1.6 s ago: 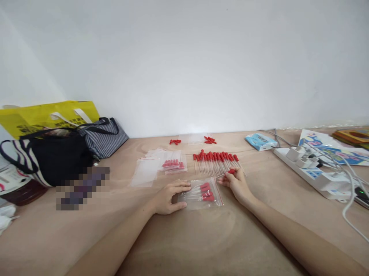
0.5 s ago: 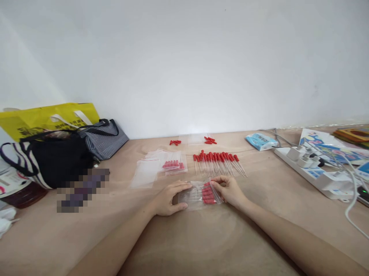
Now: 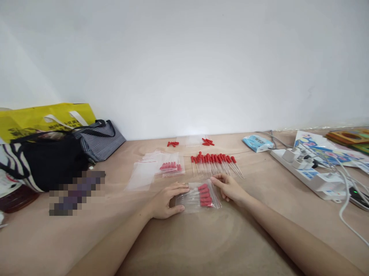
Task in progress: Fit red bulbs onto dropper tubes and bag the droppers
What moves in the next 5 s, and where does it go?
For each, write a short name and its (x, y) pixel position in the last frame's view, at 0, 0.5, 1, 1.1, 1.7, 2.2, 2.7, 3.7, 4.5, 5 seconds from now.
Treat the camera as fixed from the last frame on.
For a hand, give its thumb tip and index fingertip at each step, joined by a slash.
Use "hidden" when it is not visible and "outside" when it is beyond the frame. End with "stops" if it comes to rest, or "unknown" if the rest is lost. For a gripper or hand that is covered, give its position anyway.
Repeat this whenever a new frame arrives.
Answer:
clear zip bag: (199, 196) (200, 195) (194, 203) (192, 207) (169, 164) (165, 164) stops
clear zip bag: hidden hidden hidden hidden hidden (141, 175) (135, 174) (200, 203) (202, 195) (202, 197)
left hand: (184, 208)/(192, 191) (181, 197)/(184, 185) (196, 199)/(190, 192) (195, 201)/(188, 198) (168, 160)/(165, 150) (137, 171)/(128, 169) (129, 168)/(127, 174) (197, 221)/(202, 197) (192, 208)/(200, 192) (193, 210)/(200, 193)
right hand: (209, 180)/(212, 182) (208, 182)/(212, 186) (210, 193)/(211, 194) (208, 206)/(210, 203) (208, 202)/(208, 202) (208, 203)/(208, 202) (208, 204)/(207, 202) (210, 208)/(214, 205) (212, 187)/(214, 200) (209, 158)/(211, 155)

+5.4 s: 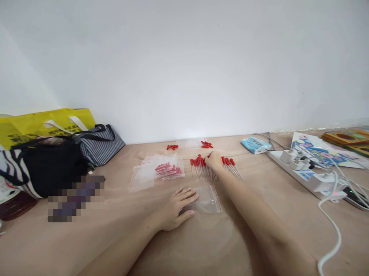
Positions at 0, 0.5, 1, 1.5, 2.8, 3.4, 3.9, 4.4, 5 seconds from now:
dropper with red bulb: (210, 165) (228, 180) (212, 188) (202, 202) (201, 201) (202, 200) hidden hidden hidden
dropper with red bulb: hidden hidden hidden hidden (234, 165) (220, 182) (202, 197) hidden hidden
dropper with red bulb: hidden hidden hidden hidden hidden hidden (239, 169) (237, 168) (230, 175)
right hand: (207, 157)/(207, 157) (233, 165)/(234, 167) (222, 178)/(225, 178) (212, 198)/(215, 203) (240, 151)/(236, 151) (229, 173)/(229, 173) (209, 191)/(212, 195) (235, 162)/(237, 162) (233, 167)/(234, 166)

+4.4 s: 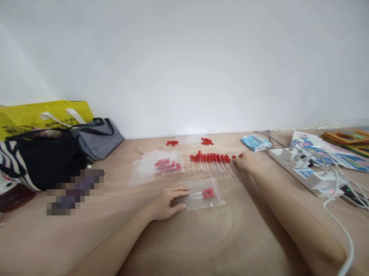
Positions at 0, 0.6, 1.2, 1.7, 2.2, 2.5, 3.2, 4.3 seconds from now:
dropper with red bulb: (237, 165) (231, 172) (213, 181) (199, 190) hidden hidden hidden hidden
dropper with red bulb: hidden hidden (233, 165) (233, 165) (233, 164) (235, 163) (229, 173) (214, 180)
right hand: (235, 159)/(236, 158) (233, 164)/(234, 162) (217, 179)/(223, 176) (210, 184)/(210, 190) (230, 163)/(232, 162) (231, 159)/(233, 154) (225, 171)/(235, 164) (217, 176)/(219, 176)

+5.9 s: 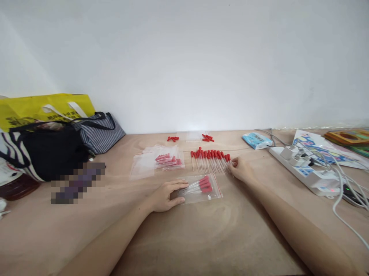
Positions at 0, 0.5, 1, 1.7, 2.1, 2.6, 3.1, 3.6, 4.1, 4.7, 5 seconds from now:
clear zip bag: (200, 189) (200, 188) (199, 188) (197, 187) (198, 187) (198, 188) (197, 189) (197, 189) (193, 193) (135, 176) (123, 171)
dropper with red bulb: (231, 163) (232, 160) (228, 171) (212, 186) (208, 190) (201, 192) (197, 196) hidden hidden hidden hidden
left hand: (185, 201)/(190, 187) (184, 200)/(190, 186) (184, 199)/(190, 186) (184, 200)/(189, 186) (184, 199)/(189, 186) (184, 199)/(189, 186) (184, 202)/(189, 186) (186, 188)/(188, 178) (204, 194)/(198, 182) (143, 166)/(139, 163) (132, 161)/(123, 160)
right hand: (230, 165)/(231, 163) (229, 160)/(230, 159) (224, 169)/(232, 156) (217, 186)/(218, 183) (214, 190)/(219, 188) (212, 191)/(213, 193) (209, 194)/(215, 196) (214, 188)/(215, 178) (210, 193)/(203, 187) (212, 191)/(205, 185) (212, 191)/(206, 186)

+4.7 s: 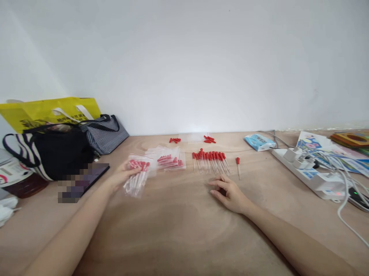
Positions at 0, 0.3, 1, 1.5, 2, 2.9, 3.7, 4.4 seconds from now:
clear zip bag: (138, 176) (127, 171) stops
clear zip bag: hidden hidden (128, 170) (198, 192) (198, 192) (200, 189) stops
dropper with red bulb: (238, 167) (238, 167) (238, 167) (238, 167) (238, 167) (238, 167) (226, 169) (207, 183)
left hand: (146, 166)/(142, 163) (135, 162)/(127, 161) (138, 163)/(141, 160) (184, 204)/(194, 202) (190, 203)/(187, 183) (198, 202)/(201, 185) (186, 201)/(192, 185) (187, 201)/(191, 181)
right hand: (213, 192)/(207, 186) (214, 192)/(208, 187) (214, 193)/(208, 189) (215, 191)/(208, 187) (210, 197)/(215, 192) (231, 162)/(231, 161) (231, 160)/(234, 155) (211, 183)/(216, 182)

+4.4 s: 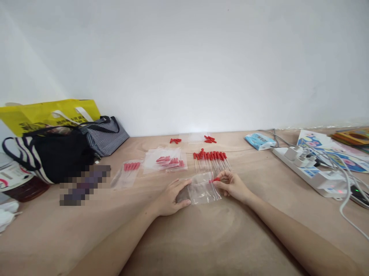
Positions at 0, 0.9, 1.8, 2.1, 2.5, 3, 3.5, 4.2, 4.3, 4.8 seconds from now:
dropper with red bulb: (209, 183) (201, 190) (201, 190) (202, 190) hidden hidden hidden hidden hidden hidden
dropper with red bulb: hidden (222, 163) (224, 166) (226, 173) (208, 183) (201, 186) hidden hidden hidden hidden
dropper with red bulb: hidden hidden hidden hidden hidden hidden hidden (226, 156) (228, 161) (226, 171)
right hand: (213, 183)/(218, 182) (214, 161)/(215, 165) (230, 149)/(229, 154) (234, 163)/(235, 168) (217, 179)/(220, 179) (211, 190)/(208, 180) (220, 173)/(218, 172) (223, 157)/(227, 162) (224, 160)/(227, 161) (224, 167)/(230, 163)

